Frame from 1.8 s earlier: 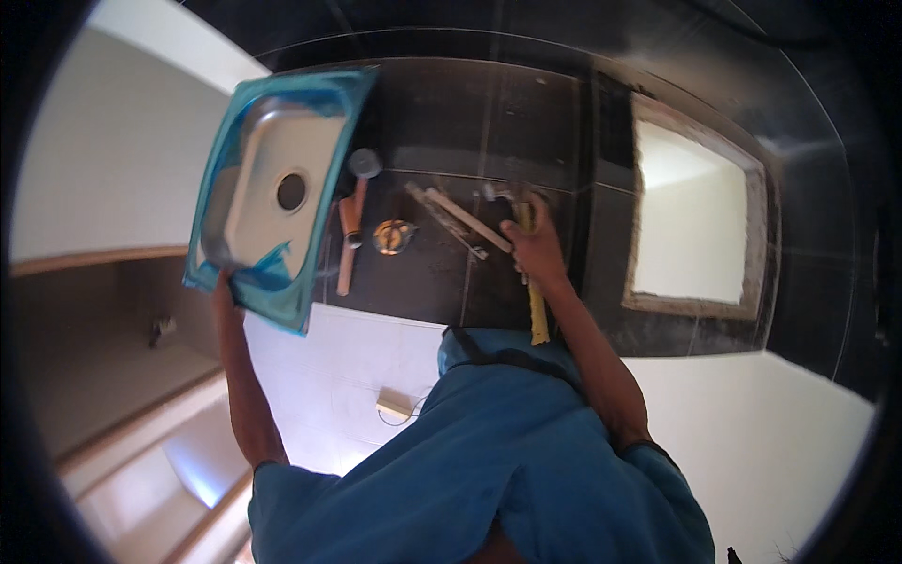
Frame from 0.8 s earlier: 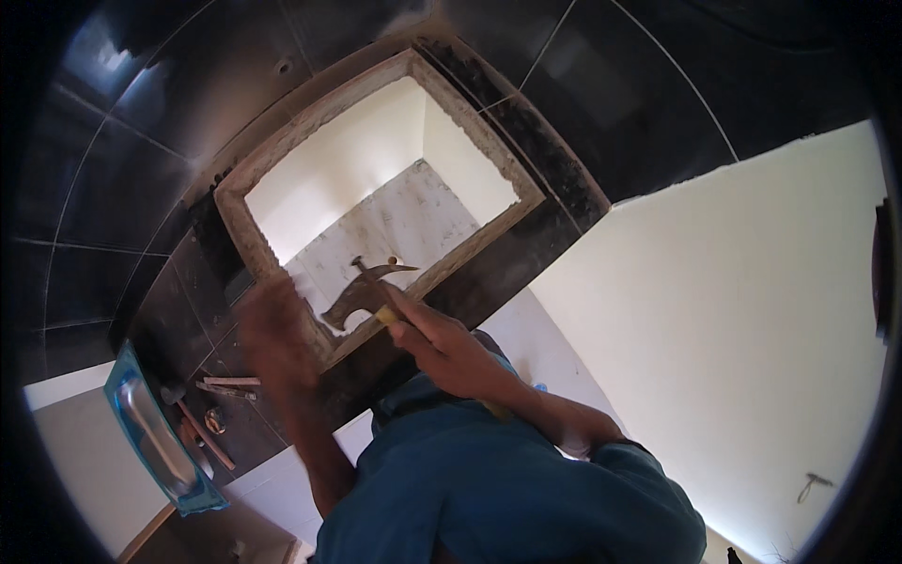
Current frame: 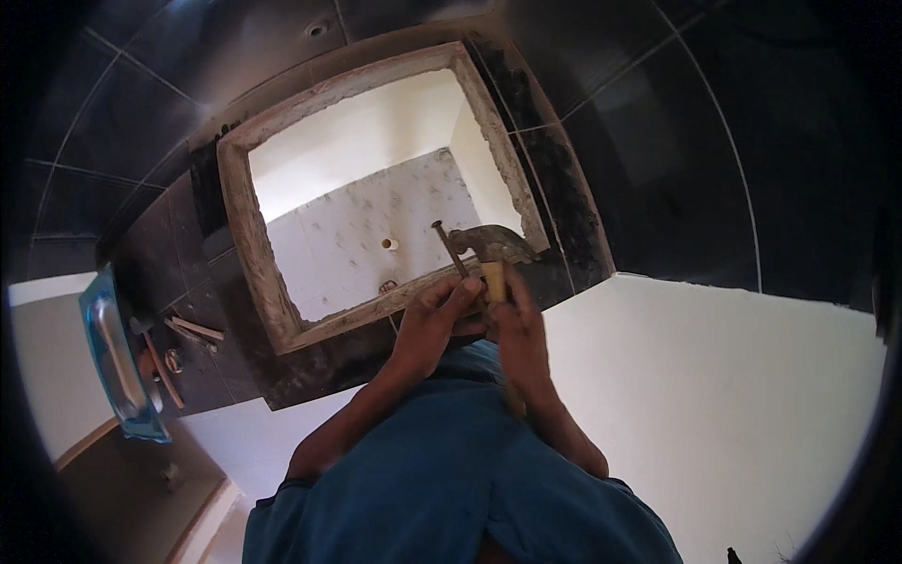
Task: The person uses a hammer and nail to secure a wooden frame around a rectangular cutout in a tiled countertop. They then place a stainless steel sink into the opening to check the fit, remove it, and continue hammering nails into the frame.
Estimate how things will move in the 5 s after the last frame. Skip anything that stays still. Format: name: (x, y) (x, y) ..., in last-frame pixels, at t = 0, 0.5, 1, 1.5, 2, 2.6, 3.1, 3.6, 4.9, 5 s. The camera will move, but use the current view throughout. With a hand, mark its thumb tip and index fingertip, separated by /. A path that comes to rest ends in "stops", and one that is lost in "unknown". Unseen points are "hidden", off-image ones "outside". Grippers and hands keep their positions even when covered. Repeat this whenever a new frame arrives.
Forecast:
claw hammer with yellow handle: (496, 289) (611, 241) (609, 192) (563, 50) outside outside outside outside (536, 6) outside
large steel nail: (454, 255) (395, 88) (467, 60) (488, 55) (479, 56) (487, 55) (480, 55) (501, 49) (469, 62) (475, 63)
left hand: (470, 280)/(481, 289) (410, 89)/(414, 91) (477, 72)/(473, 70) (493, 60)/(484, 62) (490, 64)/(482, 66) (496, 68)/(488, 61) (492, 62)/(484, 62) (505, 63)/(499, 61) (477, 74)/(474, 76) (482, 72)/(478, 74)
right hand: (495, 305)/(501, 266) (598, 242)/(601, 227) (596, 192)/(603, 180) (534, 45)/(560, 31) outside outside outside outside (519, 6)/(538, 11) outside/(540, 2)

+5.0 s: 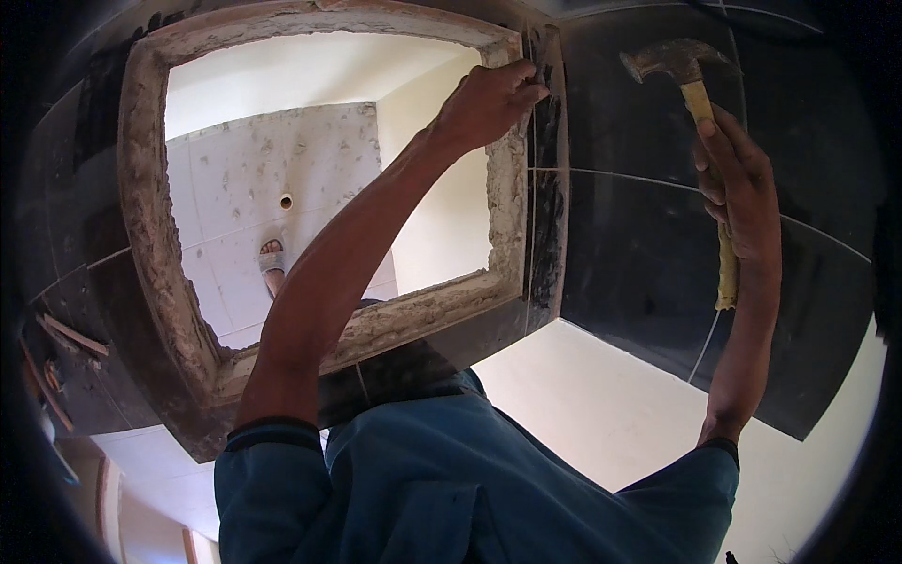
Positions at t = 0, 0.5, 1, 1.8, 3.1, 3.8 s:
claw hammer with yellow handle: (703, 120) (721, 13) (683, 51) (725, 122) (715, 299) (632, 382)
large steel nail: (538, 76) (552, 76) (560, 79) (441, 89) (468, 122) (486, 249)
left hand: (546, 95)/(529, 86) (556, 96)/(538, 88) (560, 97)/(541, 90) (457, 86)/(454, 88) (485, 130)/(477, 124) (510, 259)/(497, 255)
right hand: (704, 121)/(688, 111) (710, 29)/(693, 15) (678, 58)/(671, 46) (730, 117)/(711, 107) (720, 309)/(707, 283) (635, 388)/(623, 369)

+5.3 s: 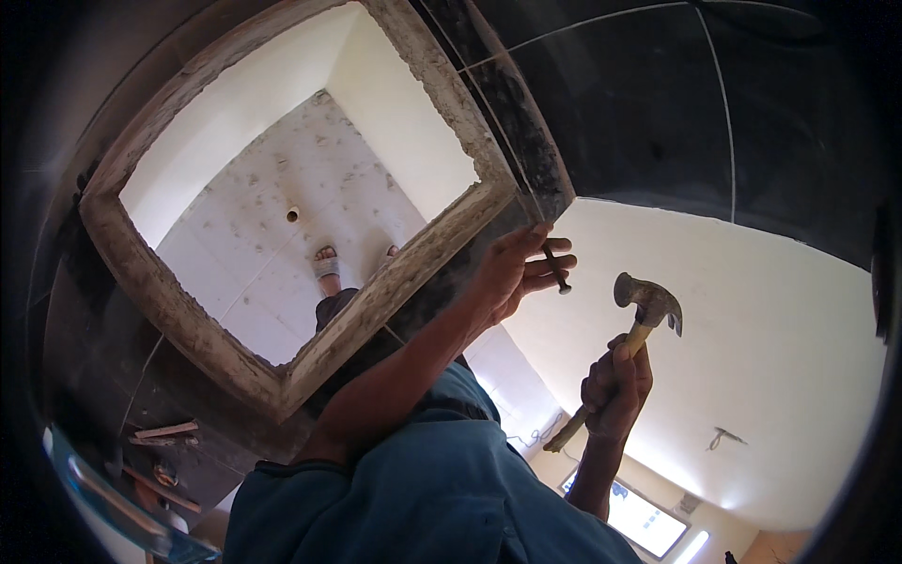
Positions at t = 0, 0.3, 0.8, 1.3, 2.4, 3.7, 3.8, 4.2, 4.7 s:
claw hammer with yellow handle: (631, 345) (616, 347) (593, 355) (613, 400) (617, 349) (419, 300) (415, 296) (391, 290) (395, 332)
large steel nail: (551, 259) (546, 265) (540, 256) (543, 254) (549, 306) (344, 355) (338, 353) (304, 363) (282, 382)
left hand: (544, 227)/(556, 228) (535, 228)/(551, 229) (529, 224)/(545, 226) (534, 218)/(545, 223) (530, 268)/(541, 272) (363, 365)/(331, 357) (355, 362)/(327, 357) (323, 367)/(308, 370) (293, 387)/(289, 383)
right hand: (625, 346)/(616, 345) (606, 350)/(598, 352) (578, 358)/(574, 358) (585, 387)/(585, 381) (594, 347)/(608, 331) (404, 336)/(396, 283) (404, 329)/(395, 279) (385, 314)/(372, 277) (406, 339)/(387, 289)

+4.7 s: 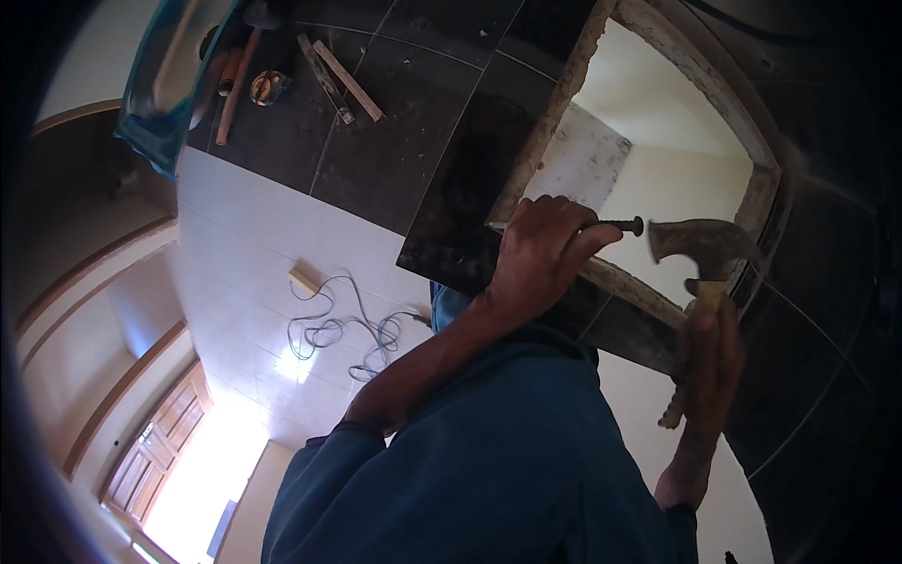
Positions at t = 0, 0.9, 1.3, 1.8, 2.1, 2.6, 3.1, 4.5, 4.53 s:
claw hammer with yellow handle: (706, 303) (765, 289) (695, 308) (748, 321) (727, 318) (766, 389) (734, 353) (695, 342) (695, 341)
large steel nail: (599, 226) (597, 218) (594, 225) (603, 241) (607, 250) (593, 265) (590, 280) (539, 160) (541, 160)
left hand: (601, 238)/(596, 232) (603, 229)/(591, 224) (597, 237)/(588, 232) (619, 319)/(604, 290) (619, 271)/(598, 250) (596, 288)/(581, 266) (598, 304)/(579, 273) (538, 148)/(556, 185) (543, 149)/(558, 187)
right hand: (732, 310)/(725, 287) (741, 301)/(737, 269) (718, 321)/(719, 291) (754, 322)/(735, 300) (735, 319)/(707, 302) (739, 385)/(728, 362) (740, 360)/(723, 338) (696, 344)/(676, 326) (696, 343)/(676, 326)

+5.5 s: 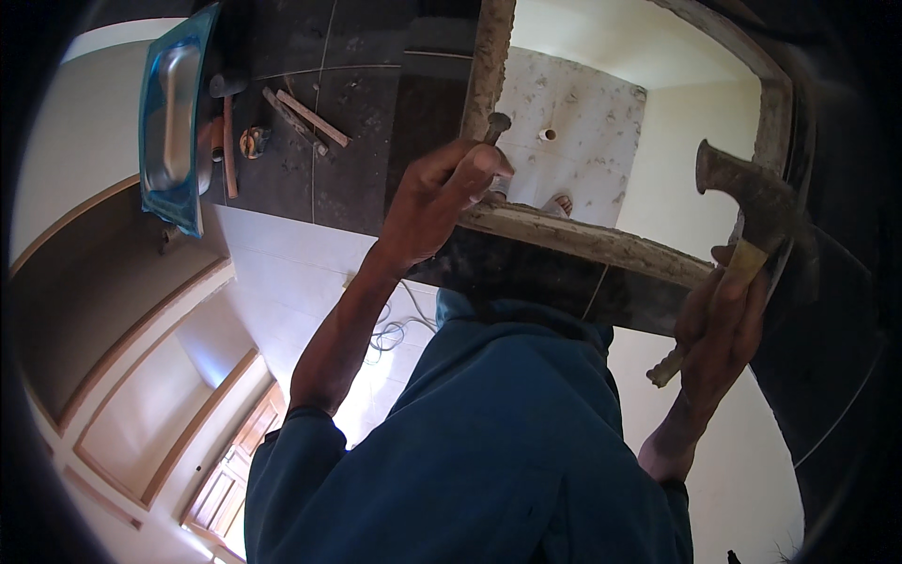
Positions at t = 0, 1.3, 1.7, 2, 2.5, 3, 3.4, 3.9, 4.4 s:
claw hammer with yellow handle: (740, 271) (710, 313) (750, 462) (759, 446) (752, 440) (762, 434) (764, 420) (758, 431) (720, 446)
large steel nail: (488, 145) (569, 252) (765, 241) (768, 256) (765, 307) (756, 357) (753, 358) (748, 348) (738, 343)
left hand: (488, 162)/(502, 178) (594, 269)/(599, 245) (777, 214)/(780, 244) (779, 236)/(775, 269) (757, 363)/(748, 348) (773, 351)/(772, 344) (770, 354)/(760, 344) (768, 341)/(750, 336) (758, 329)/(739, 330)
right hand: (743, 276)/(717, 255) (692, 325)/(691, 304) (753, 461)/(748, 448) (759, 446)/(754, 432) (751, 439)/(745, 430) (760, 430)/(753, 424) (763, 416)/(750, 413) (756, 427)/(743, 427) (711, 428)/(707, 432)

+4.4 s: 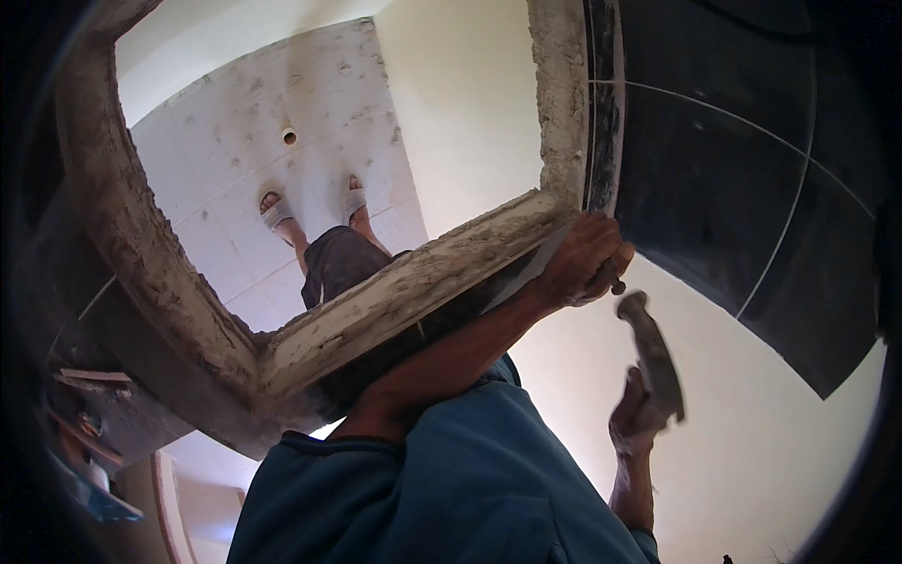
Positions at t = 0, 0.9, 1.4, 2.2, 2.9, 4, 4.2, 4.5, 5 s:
claw hammer with yellow handle: (648, 381) (692, 416) (706, 376) (688, 375) (644, 323) (677, 349) (602, 323) (180, 478) (99, 304)
large steel nail: (613, 276) (626, 280) (656, 256) (629, 258) (628, 236) (374, 205) (186, 206) (183, 463) (167, 399)
left hand: (630, 251)/(607, 259) (639, 254)/(621, 260) (656, 249)/(643, 250) (643, 238)/(628, 246) (641, 224)/(628, 227) (658, 260)/(631, 243) (244, 289)/(245, 215) (151, 468)/(142, 439) (127, 390)/(129, 389)
right hand: (629, 372)/(627, 371) (663, 390)/(657, 391) (698, 370)/(688, 369) (682, 371)/(668, 372) (636, 326)/(628, 335) (670, 352)/(652, 349) (604, 350)/(585, 311) (206, 503)/(176, 460) (97, 322)/(87, 283)

